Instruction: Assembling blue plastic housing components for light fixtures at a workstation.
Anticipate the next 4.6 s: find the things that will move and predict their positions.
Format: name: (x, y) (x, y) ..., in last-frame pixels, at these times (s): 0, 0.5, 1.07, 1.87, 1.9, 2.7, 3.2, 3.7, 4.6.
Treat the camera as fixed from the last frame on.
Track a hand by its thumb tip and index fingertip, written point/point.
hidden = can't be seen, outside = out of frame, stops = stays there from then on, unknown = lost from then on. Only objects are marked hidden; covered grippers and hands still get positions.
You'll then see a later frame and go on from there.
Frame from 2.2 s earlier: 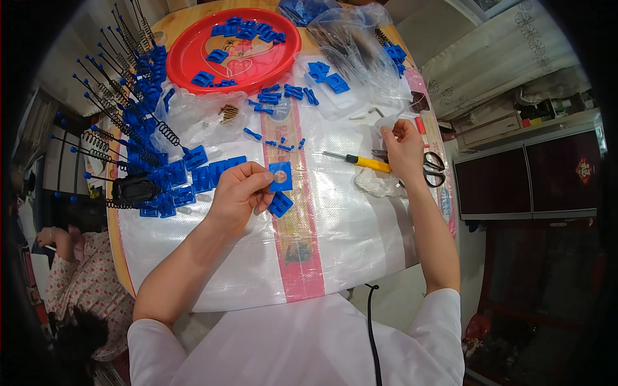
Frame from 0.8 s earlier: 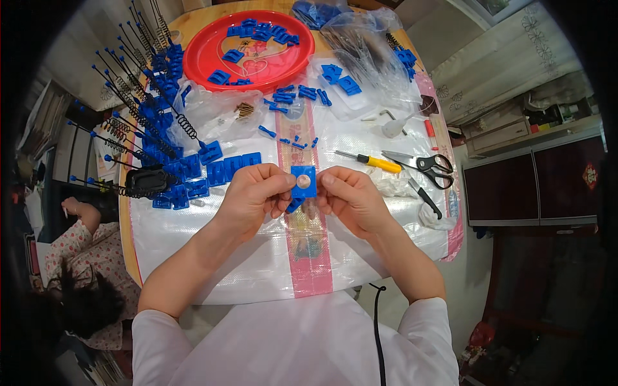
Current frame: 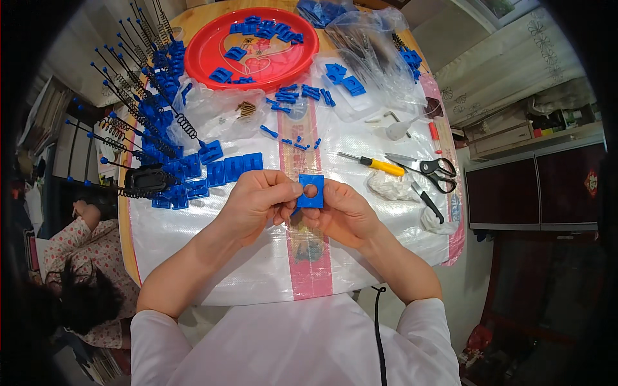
blue plastic plate with round hole: (311, 191) (315, 190) (320, 187) (326, 181) (326, 181) (322, 183) (314, 190) (317, 186) (310, 172)
blue slotted plastic housing piece: (294, 204) (294, 204) (294, 204) (294, 204) (294, 204) (291, 198) (293, 195) (290, 186) (287, 175)
left hand: (297, 184)/(295, 197) (294, 177)/(294, 193) (281, 166)/(279, 178) (275, 217)/(292, 178) (276, 216)/(293, 177) (289, 209)/(294, 183) (297, 209)/(301, 180) (289, 196)/(293, 170) (276, 169)/(295, 156)
right hand: (330, 184)/(309, 188) (333, 180)/(309, 184) (340, 179)/(312, 180) (343, 174)/(323, 180) (343, 174)/(323, 179) (332, 183)/(323, 184) (320, 193)/(311, 188) (324, 191)/(315, 182) (319, 189)/(326, 175)

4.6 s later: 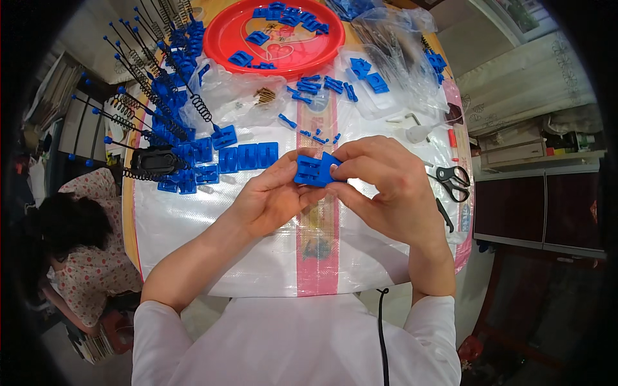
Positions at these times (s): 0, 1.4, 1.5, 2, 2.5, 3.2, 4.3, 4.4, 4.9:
blue plastic plate with round hole: (330, 169) (319, 174) stops
left hand: (293, 161)/(314, 149) (290, 171)/(315, 155) (291, 171)/(316, 156) (293, 173)/(316, 158) (293, 173)/(317, 158) (293, 172)/(318, 158) (290, 177)/(317, 160) stops
right hand: (338, 187)/(347, 174) (332, 197)/(328, 180) (332, 195)/(326, 178) stops

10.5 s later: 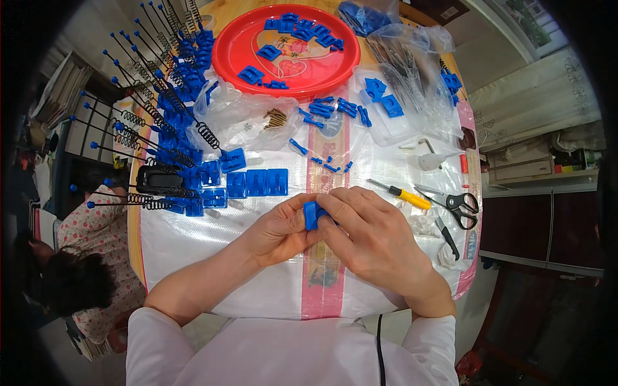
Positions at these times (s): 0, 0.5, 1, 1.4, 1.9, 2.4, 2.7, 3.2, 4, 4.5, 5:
blue plastic plate with round hole: (318, 213) (317, 214) (318, 215) (317, 215) (316, 212) (317, 212) (317, 213) (318, 213) (319, 212) (318, 211) (316, 200)
blue slotted plastic housing piece: (312, 215) (311, 216) (312, 217) (312, 217) (310, 214) (311, 214) (311, 215) (312, 215) (313, 214) (312, 213) (316, 201)
left hand: (302, 213)/(324, 194) (303, 213)/(326, 195) (302, 213)/(325, 195) (305, 213)/(325, 195) (305, 211)/(325, 195) (305, 210)/(329, 195) (305, 209)/(328, 196) (304, 210)/(330, 195) (305, 213)/(330, 193) (303, 209)/(329, 192) (292, 198)/(323, 181)
right hand: (337, 237)/(333, 220) (339, 241)/(335, 219) (338, 239)/(335, 220) (338, 239)/(336, 222) (336, 237)/(335, 219) (337, 237)/(335, 220) (339, 241)/(336, 220) (336, 238)/(334, 220) (335, 238)/(331, 220) (334, 236)/(333, 220) (375, 184)/(373, 178)

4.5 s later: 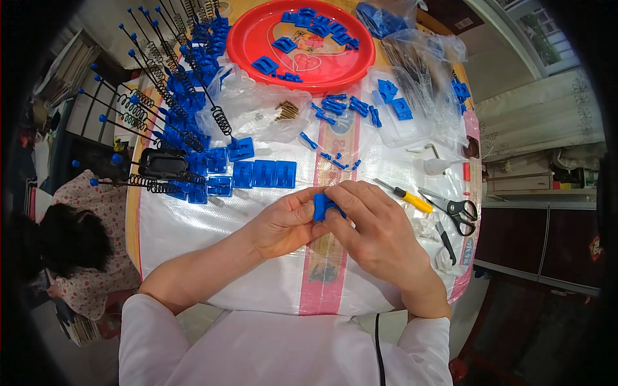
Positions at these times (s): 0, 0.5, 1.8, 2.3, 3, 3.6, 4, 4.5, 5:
blue slotted plastic housing piece: (321, 207) (325, 195) (334, 199) (335, 202) stops
left hand: (312, 202)/(338, 188) (303, 191)/(333, 176) (316, 194)/(334, 181) (318, 200)/(335, 186) stops
right hand: (341, 231)/(342, 215) (386, 183)/(385, 178) (350, 215)/(348, 185) (348, 217)/(345, 187) (350, 216)/(346, 186) (358, 199)/(348, 193) (355, 203)/(348, 202) stops

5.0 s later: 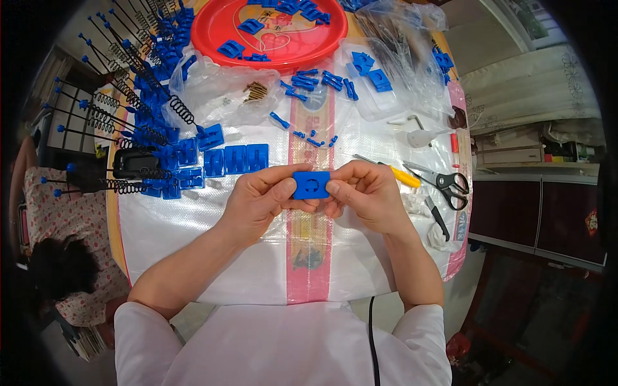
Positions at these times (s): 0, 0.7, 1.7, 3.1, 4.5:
left hand: (291, 180)/(310, 167) (299, 192)/(306, 167) (285, 179)/(303, 173) (291, 180)/(301, 173) (296, 191)/(292, 175)
right hand: (331, 185)/(327, 183) (324, 185)/(322, 187) (327, 175)/(320, 189) (318, 181)/(318, 186) (320, 185)/(317, 172)

